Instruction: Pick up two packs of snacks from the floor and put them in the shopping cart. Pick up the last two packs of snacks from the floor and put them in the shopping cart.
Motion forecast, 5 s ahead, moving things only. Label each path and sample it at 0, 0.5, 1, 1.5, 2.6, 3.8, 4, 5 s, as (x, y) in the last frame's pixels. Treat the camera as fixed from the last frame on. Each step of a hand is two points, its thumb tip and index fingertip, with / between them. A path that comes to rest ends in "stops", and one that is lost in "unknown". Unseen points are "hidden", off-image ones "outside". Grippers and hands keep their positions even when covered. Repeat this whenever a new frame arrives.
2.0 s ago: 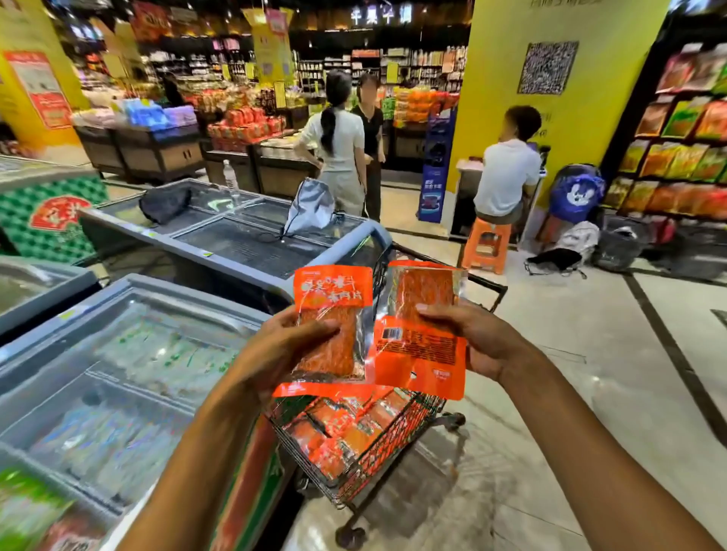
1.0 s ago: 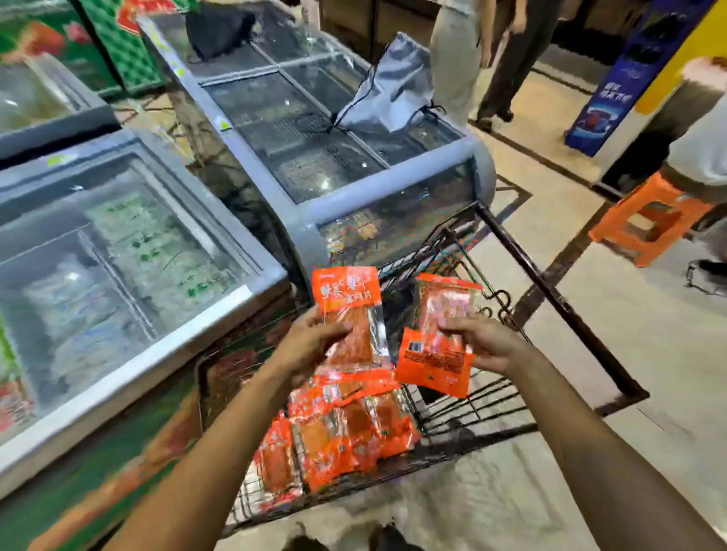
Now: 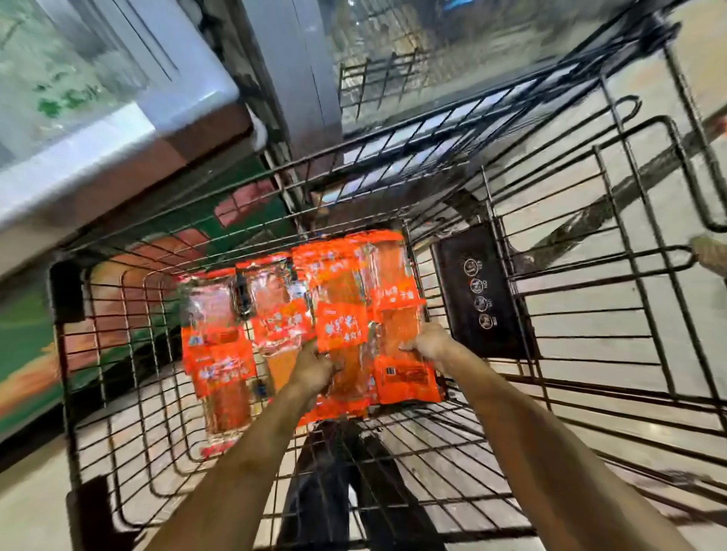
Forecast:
orange snack pack: (344, 357) (351, 365) (351, 396) hidden hidden hidden hidden hidden
orange snack pack: (402, 352) (400, 360) (407, 386) hidden hidden hidden hidden hidden
left hand: (339, 371)/(341, 360) (339, 372)/(338, 368) (325, 273)/(300, 299) unknown
right hand: (401, 355)/(398, 343) (413, 356)/(415, 359) (408, 282)/(430, 304) unknown

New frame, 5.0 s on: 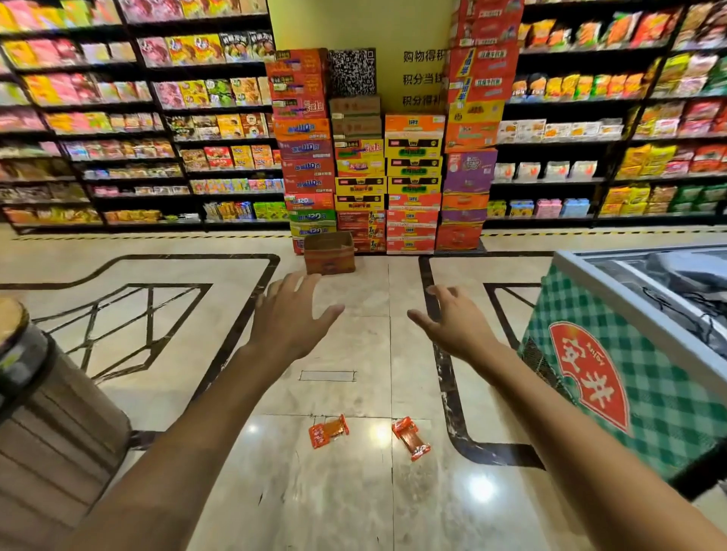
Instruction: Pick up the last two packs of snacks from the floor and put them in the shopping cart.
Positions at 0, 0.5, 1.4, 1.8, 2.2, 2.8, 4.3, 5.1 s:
orange snack pack: (328, 432) (328, 432) (328, 432) (325, 433) (338, 427) (372, 346) outside hidden
orange snack pack: (411, 439) (411, 439) (411, 439) (409, 437) (401, 435) (405, 343) outside hidden
left hand: (341, 303)/(316, 275) (333, 269)/(319, 258) (349, 416)/(341, 413) (332, 446)/(333, 428) (334, 430)/(335, 429) (379, 334)/(377, 337) outside unknown
right hand: (405, 311)/(427, 289) (373, 279)/(390, 273) (396, 414)/(407, 411) (401, 442)/(410, 428) (396, 429)/(397, 430) (402, 340)/(401, 337) outside unknown

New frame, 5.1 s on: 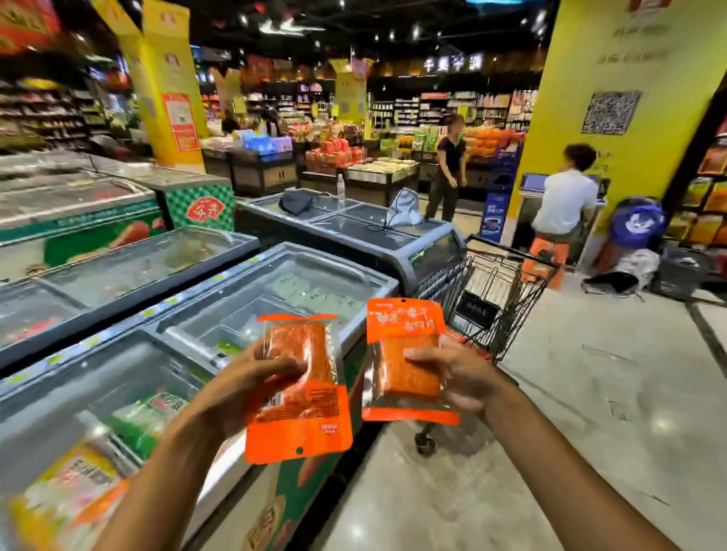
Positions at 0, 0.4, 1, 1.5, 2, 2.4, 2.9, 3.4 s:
orange snack pack: (299, 389) (400, 301) (437, 252) (456, 253) (439, 299) (414, 332) (406, 355) (408, 344)
orange snack pack: (408, 360) (464, 301) (487, 258) (496, 257) (464, 295) (431, 330) (422, 341) (423, 342)
left hand: (309, 370)/(300, 354) (402, 294)/(398, 284) (436, 253)/(437, 245) (458, 256)/(457, 251) (441, 298)/(434, 298) (417, 328)/(407, 331) (406, 353)/(398, 355) (406, 340)/(394, 345)
right hand: (404, 359)/(391, 345) (460, 295)/(455, 287) (484, 254)/(479, 251) (492, 248)/(493, 255) (462, 293)/(460, 295) (433, 330)/(430, 328) (423, 341)/(422, 338) (426, 337)/(426, 334)

